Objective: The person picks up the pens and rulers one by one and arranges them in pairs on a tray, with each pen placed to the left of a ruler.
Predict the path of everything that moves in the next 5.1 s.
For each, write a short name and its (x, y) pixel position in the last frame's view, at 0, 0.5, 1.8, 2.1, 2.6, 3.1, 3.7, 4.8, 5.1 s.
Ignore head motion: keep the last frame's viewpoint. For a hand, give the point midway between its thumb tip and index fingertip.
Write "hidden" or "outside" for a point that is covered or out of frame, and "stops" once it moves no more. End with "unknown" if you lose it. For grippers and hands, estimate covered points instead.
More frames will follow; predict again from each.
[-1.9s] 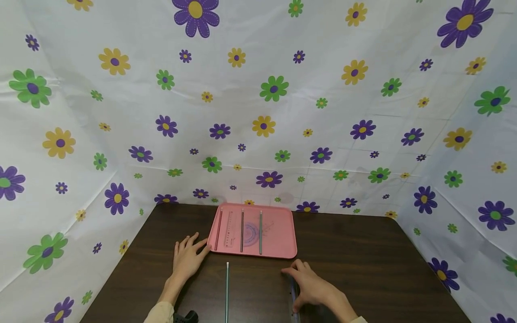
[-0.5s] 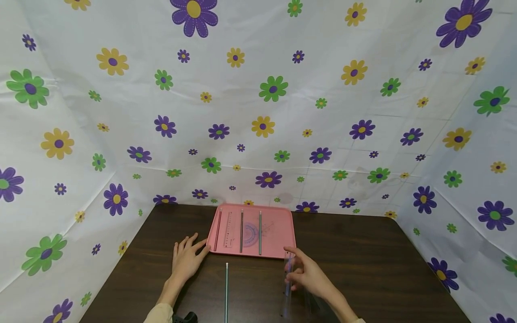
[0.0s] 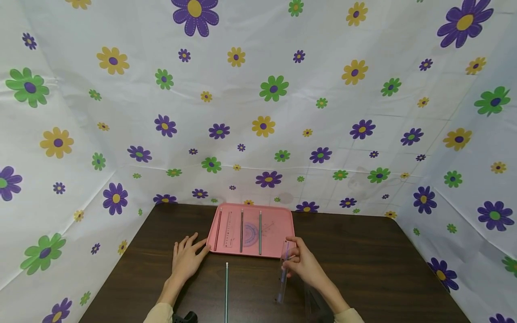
clear straight ruler: (284, 272) (281, 257) (274, 240) (270, 241) (267, 239) (265, 236) stops
right hand: (288, 252) (285, 237) (275, 231) (274, 234) (268, 238) (266, 239) (261, 240) (233, 268) (226, 282)

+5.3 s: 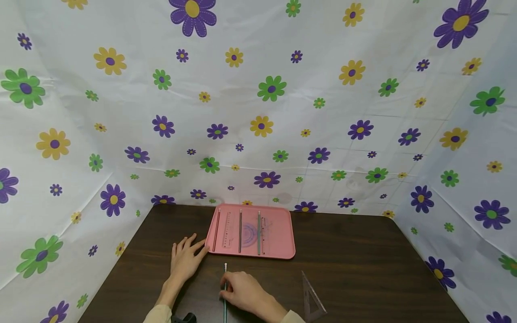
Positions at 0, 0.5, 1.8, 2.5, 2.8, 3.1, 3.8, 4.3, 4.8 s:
teal pencil with white tip: (225, 294) (225, 295) (228, 293) (240, 281) (248, 266) (257, 251) (272, 236) (277, 233) (277, 233)
right hand: (223, 293) (223, 303) (228, 297) (240, 279) (248, 269) (258, 256) (272, 238) (279, 232) (276, 236)

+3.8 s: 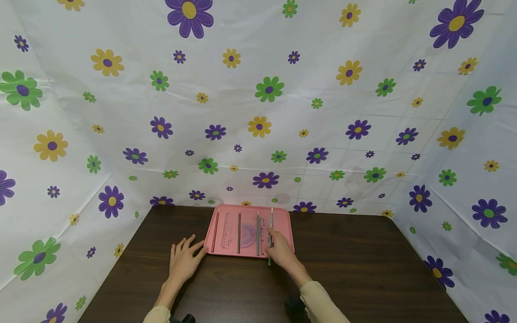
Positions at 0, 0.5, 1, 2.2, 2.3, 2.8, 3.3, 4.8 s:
right hand: (271, 239) (278, 232) (275, 236) (275, 243) (275, 244) (278, 256) (288, 271) (301, 306)

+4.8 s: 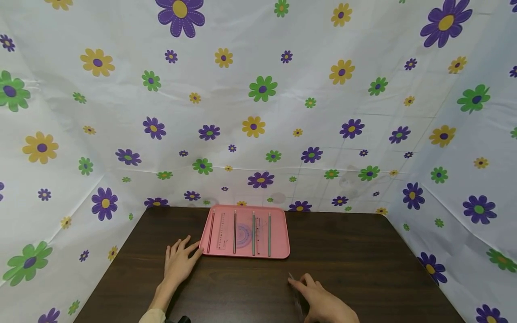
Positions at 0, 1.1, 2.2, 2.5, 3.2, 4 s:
clear triangular ruler: (302, 301) (297, 303) (292, 285) (291, 275) (285, 254) (278, 242)
right hand: (297, 305) (302, 300) (297, 275) (295, 265) (290, 247) (283, 239)

